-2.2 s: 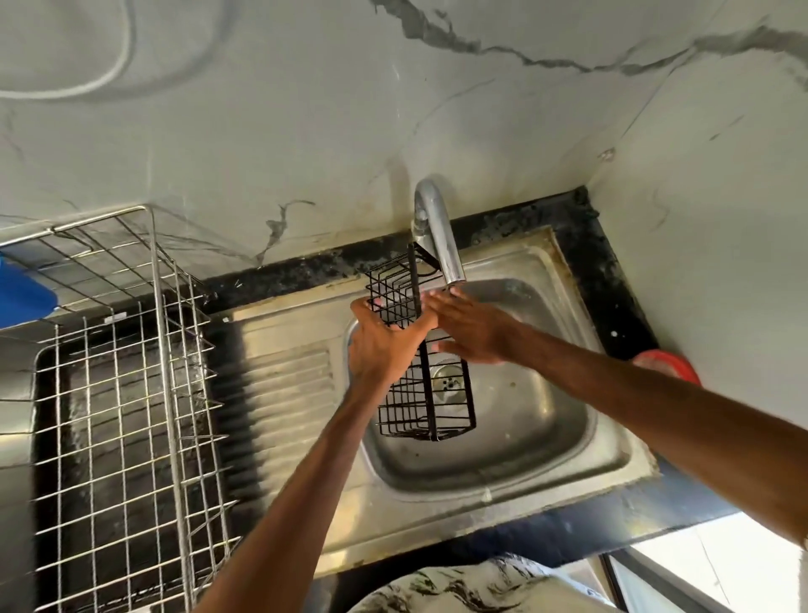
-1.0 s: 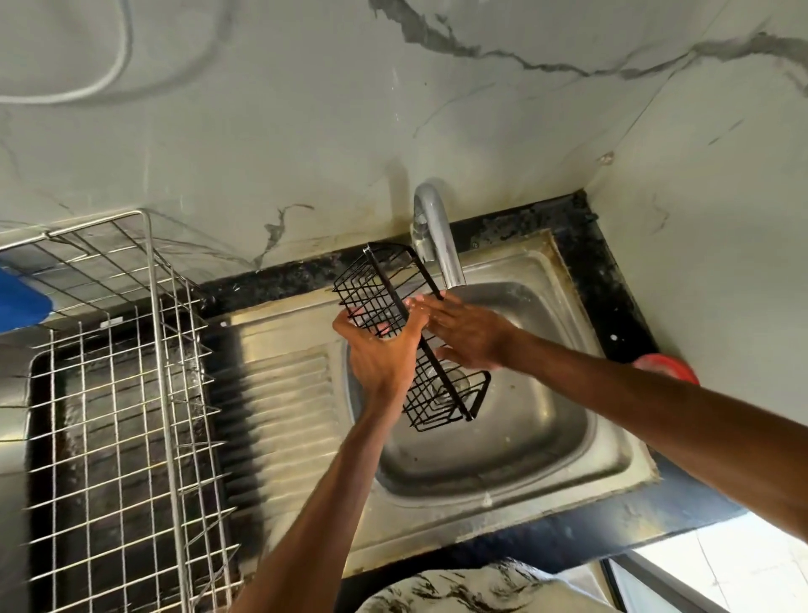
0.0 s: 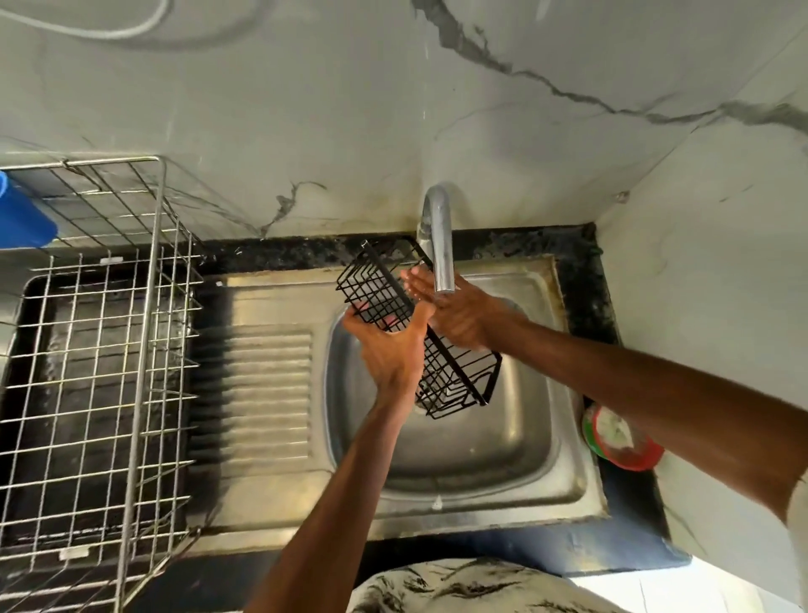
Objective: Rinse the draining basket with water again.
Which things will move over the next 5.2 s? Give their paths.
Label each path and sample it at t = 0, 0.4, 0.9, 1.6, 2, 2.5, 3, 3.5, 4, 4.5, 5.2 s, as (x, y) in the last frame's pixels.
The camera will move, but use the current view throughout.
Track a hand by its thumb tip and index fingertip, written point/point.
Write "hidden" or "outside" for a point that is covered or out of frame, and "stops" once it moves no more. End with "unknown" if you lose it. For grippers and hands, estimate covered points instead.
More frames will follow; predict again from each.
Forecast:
black wire draining basket: (419, 327) (408, 308) (392, 295) (379, 288) (375, 270) (381, 282) (383, 308) (383, 315) (389, 311) (380, 307) (372, 314)
left hand: (432, 303)/(371, 303) (428, 299)/(364, 295) (408, 293)/(350, 282) (401, 299)/(337, 283) (393, 298)/(332, 284) (382, 300)/(345, 299) (345, 281)/(342, 297) (362, 300)/(340, 304) (372, 288)/(335, 285) (357, 284)/(322, 283) (337, 289)/(313, 291)
right hand: (435, 324)/(413, 302) (456, 346)/(425, 322) (437, 355)/(419, 331) (430, 346)/(418, 327) (446, 313)/(451, 309) (444, 334)/(434, 319) (448, 332)/(432, 314) (428, 324)/(414, 311) (427, 342)/(420, 328) (417, 341)/(440, 364) (430, 348)/(429, 368)

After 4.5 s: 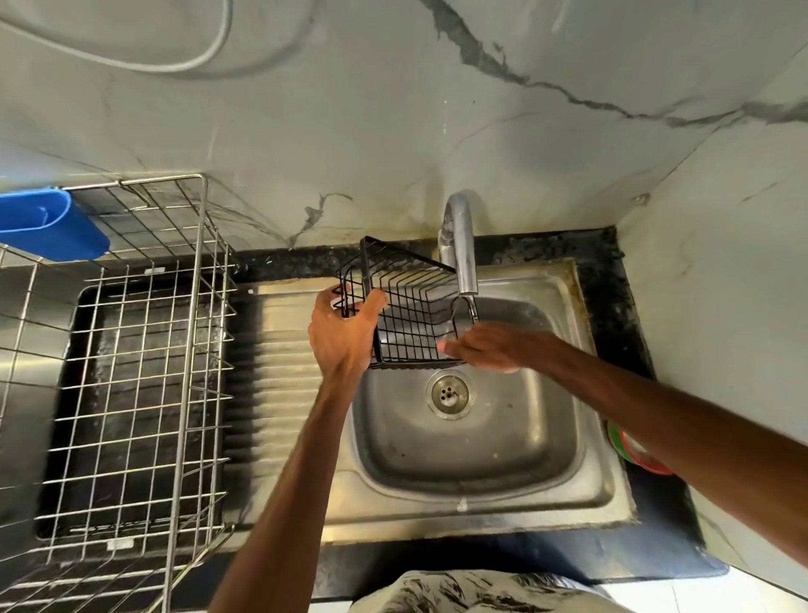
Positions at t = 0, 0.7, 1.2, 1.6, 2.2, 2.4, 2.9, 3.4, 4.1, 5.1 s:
black wire draining basket: (404, 310) (397, 316) (394, 333) (392, 335) (394, 340) (392, 335) (400, 326) (394, 323) (391, 318) (376, 319)
left hand: (383, 288)/(349, 288) (365, 292)/(341, 295) (369, 309)/(331, 310) (358, 319)/(326, 323) (365, 323)/(328, 323) (363, 318)/(328, 316) (384, 317)/(349, 302) (375, 307)/(339, 298) (371, 301)/(339, 288) (353, 306)/(324, 297)
right hand: (440, 343)/(463, 366) (453, 349)/(452, 370) (411, 367)/(436, 395) (429, 364)/(420, 365) (471, 310)/(466, 291) (455, 296)/(447, 283) (448, 345)/(439, 343) (452, 360)/(431, 356) (438, 364)/(429, 353) (447, 262)/(440, 261)

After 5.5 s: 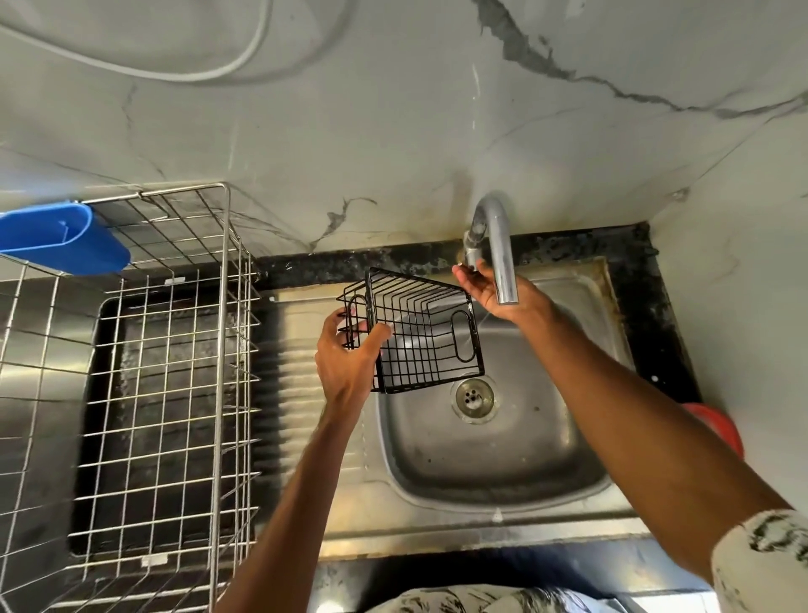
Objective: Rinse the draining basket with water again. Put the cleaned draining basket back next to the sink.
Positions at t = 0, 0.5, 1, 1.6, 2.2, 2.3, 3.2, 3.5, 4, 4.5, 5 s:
black wire draining basket: (412, 332) (420, 330) (419, 326) (423, 384) (438, 431) (435, 444) (389, 443) (377, 400) (418, 435) (405, 445) (249, 439)
left hand: (387, 324)/(355, 310) (397, 317)/(362, 306) (401, 315)/(363, 302) (420, 327)/(399, 350) (397, 424)/(391, 419) (394, 413)/(383, 396) (358, 431)/(342, 416) (338, 411)/(315, 373) (388, 428)/(368, 411) (370, 438)/(356, 428) (200, 437)/(195, 416)
right hand: (484, 263)/(469, 264) (493, 260)/(469, 267) (490, 266)/(475, 271) (447, 394)/(445, 398) (496, 322)/(491, 376) (463, 334)/(467, 384) (391, 464)/(461, 384) (405, 412)/(466, 319) (433, 426)/(473, 357) (418, 442)/(455, 375) (256, 428)/(312, 365)

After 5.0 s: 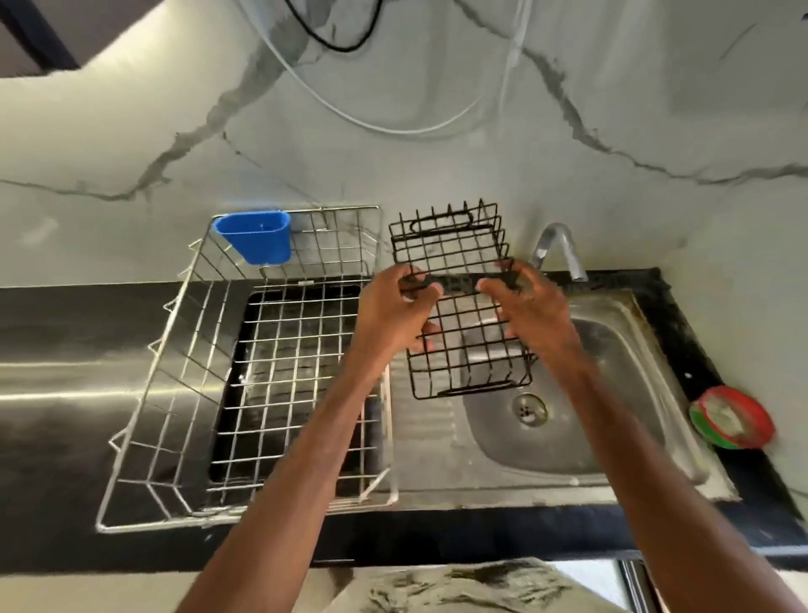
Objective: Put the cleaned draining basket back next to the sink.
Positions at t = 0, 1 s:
black wire draining basket: (458, 300) (298, 369)
left hand: (439, 287)/(428, 283) (277, 364)/(276, 357)
right hand: (478, 278)/(490, 267) (308, 351)/(351, 344)

